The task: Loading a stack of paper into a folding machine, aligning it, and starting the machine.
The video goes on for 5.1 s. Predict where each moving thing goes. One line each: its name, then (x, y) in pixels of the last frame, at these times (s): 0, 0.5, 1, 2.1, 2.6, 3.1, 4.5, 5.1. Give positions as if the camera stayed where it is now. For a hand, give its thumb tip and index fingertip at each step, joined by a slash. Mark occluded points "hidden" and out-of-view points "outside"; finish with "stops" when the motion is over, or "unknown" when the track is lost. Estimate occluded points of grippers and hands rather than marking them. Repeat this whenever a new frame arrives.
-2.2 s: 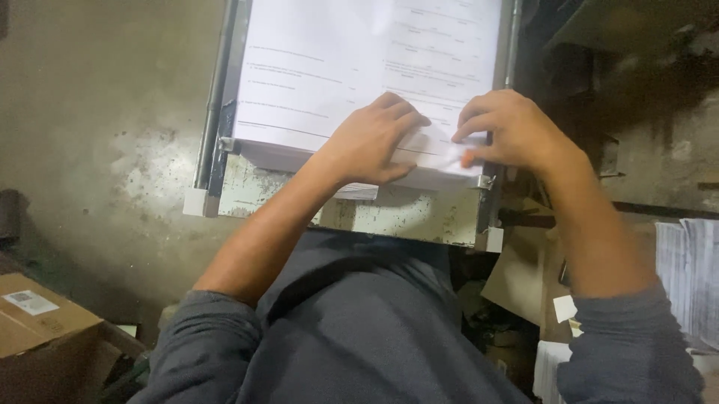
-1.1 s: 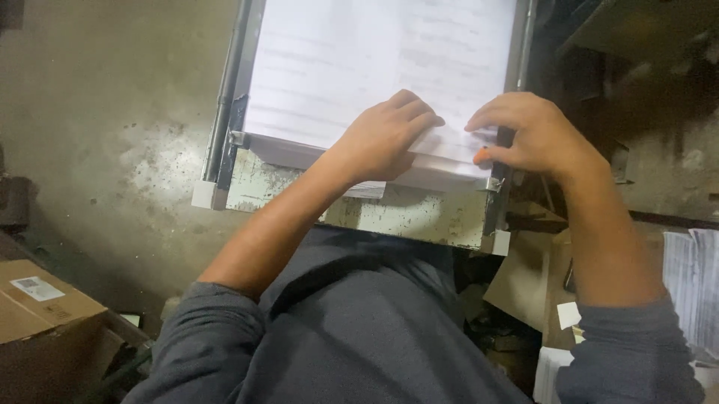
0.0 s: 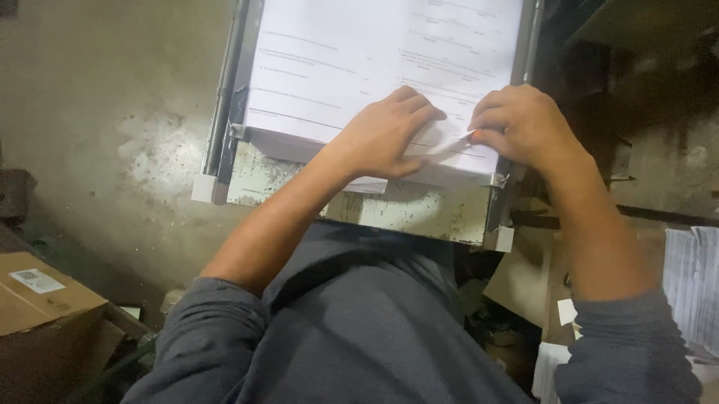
stack of printed paper sheets: (382, 74) (383, 77) (384, 77) (379, 18) (375, 10) (381, 26) (390, 83) (385, 94)
left hand: (422, 162)/(439, 120) (412, 149)/(440, 118) (428, 165)/(443, 120) (396, 141)/(434, 122) (408, 167)/(421, 128) (403, 160)/(428, 118) (419, 143)/(436, 115) (410, 141)/(431, 112)
right hand: (468, 140)/(476, 131) (477, 161)/(475, 142) (471, 153)/(473, 141) (470, 145)/(464, 122) (467, 144)/(467, 130) (470, 165)/(466, 133) (476, 151)/(478, 138) (478, 161)/(482, 141)

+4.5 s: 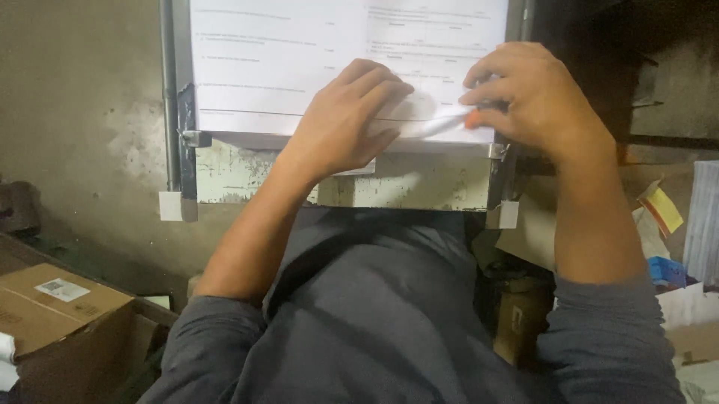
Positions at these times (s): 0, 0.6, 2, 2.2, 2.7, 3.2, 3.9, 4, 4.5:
stack of printed paper sheets: (348, 58) (345, 73) (343, 70) stops
left hand: (392, 128)/(406, 94) (382, 127)/(400, 91) (379, 132)/(397, 84) (400, 142)/(400, 88) (376, 129)/(396, 82) (373, 129)/(395, 81) (376, 138)/(393, 85) (375, 134)/(392, 84) (372, 131)/(394, 84)
right hand: (462, 124)/(464, 108) (466, 135)/(469, 112) (462, 129)/(469, 106) (465, 96)/(468, 96) (466, 127)/(465, 99) (466, 133)/(466, 97) (464, 136)/(464, 94) (462, 130)/(465, 103) (466, 118)/(460, 81)

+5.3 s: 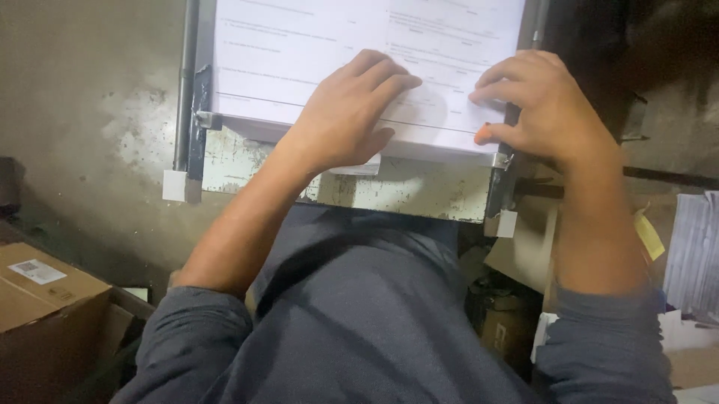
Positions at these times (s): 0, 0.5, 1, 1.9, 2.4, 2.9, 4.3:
left hand: (383, 124)/(414, 82) (387, 131)/(417, 83) (400, 140)/(415, 84) (388, 127)/(416, 85) (397, 139)/(417, 90) (389, 132)/(421, 89) (387, 128)/(415, 87)
right hand: (474, 142)/(475, 104) (474, 125)/(476, 93) (472, 134)/(477, 108) (474, 140)/(479, 115) (475, 147)/(473, 116) (472, 133)/(475, 98) (470, 125)/(471, 92)

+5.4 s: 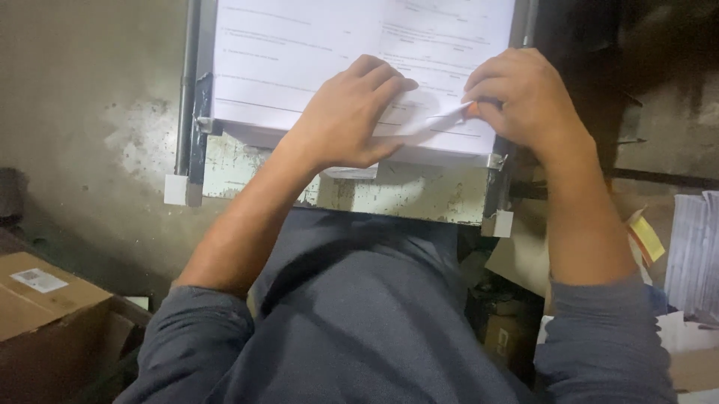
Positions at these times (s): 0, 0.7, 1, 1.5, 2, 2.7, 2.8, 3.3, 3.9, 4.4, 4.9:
left hand: (400, 143)/(413, 88) (404, 143)/(415, 87) (385, 130)/(414, 86) (394, 139)/(412, 86) (400, 140)/(417, 86) (400, 144)/(414, 87) (399, 141)/(414, 86) (388, 134)/(411, 87) (400, 143)/(411, 96) (389, 140)/(414, 92) (398, 145)/(416, 87)
right hand: (468, 106)/(471, 106) (467, 112)/(470, 110) (470, 116)/(467, 95) (468, 106)/(470, 104) (468, 120)/(467, 107) (465, 116)/(465, 105) (466, 106)/(467, 102) (464, 136)/(465, 107) (463, 126)/(465, 108) (467, 126)/(464, 97) (463, 111)/(471, 108)

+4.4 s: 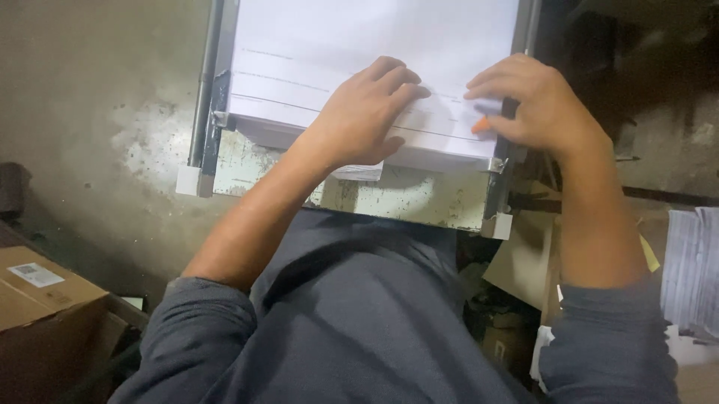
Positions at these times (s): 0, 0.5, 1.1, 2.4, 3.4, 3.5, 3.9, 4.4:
left hand: (396, 139)/(422, 93) (405, 144)/(424, 89) (401, 134)/(421, 90) (398, 132)/(422, 88) (398, 128)/(426, 82) (398, 128)/(426, 81) (410, 146)/(426, 85) (402, 136)/(425, 86)
right hand: (471, 129)/(469, 102) (467, 115)/(475, 112) (471, 129)/(469, 114) (470, 136)/(471, 113) (473, 121)/(470, 102) (473, 136)/(469, 104) (466, 126)/(475, 116) (467, 121)/(472, 112)

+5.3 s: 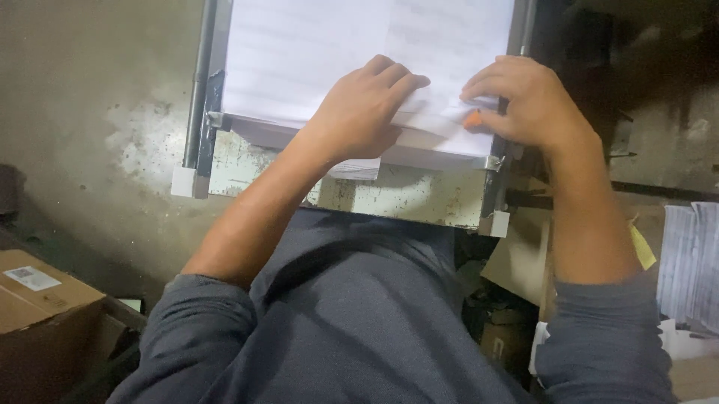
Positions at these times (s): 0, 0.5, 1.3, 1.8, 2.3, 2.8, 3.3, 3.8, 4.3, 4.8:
left hand: (391, 121)/(423, 84) (405, 141)/(421, 85) (389, 121)/(417, 84) (410, 140)/(419, 83) (395, 131)/(417, 82) (383, 124)/(420, 85) (408, 142)/(416, 83) (392, 132)/(418, 81) (387, 125)/(417, 84) (400, 141)/(417, 87)
right hand: (462, 126)/(464, 101) (466, 110)/(466, 107) (462, 120)/(464, 103) (463, 111)/(468, 109) (464, 142)/(467, 115) (461, 119)/(467, 111) (459, 127)/(466, 110) (471, 143)/(468, 111) (466, 119)/(464, 102) (467, 108)/(469, 108)

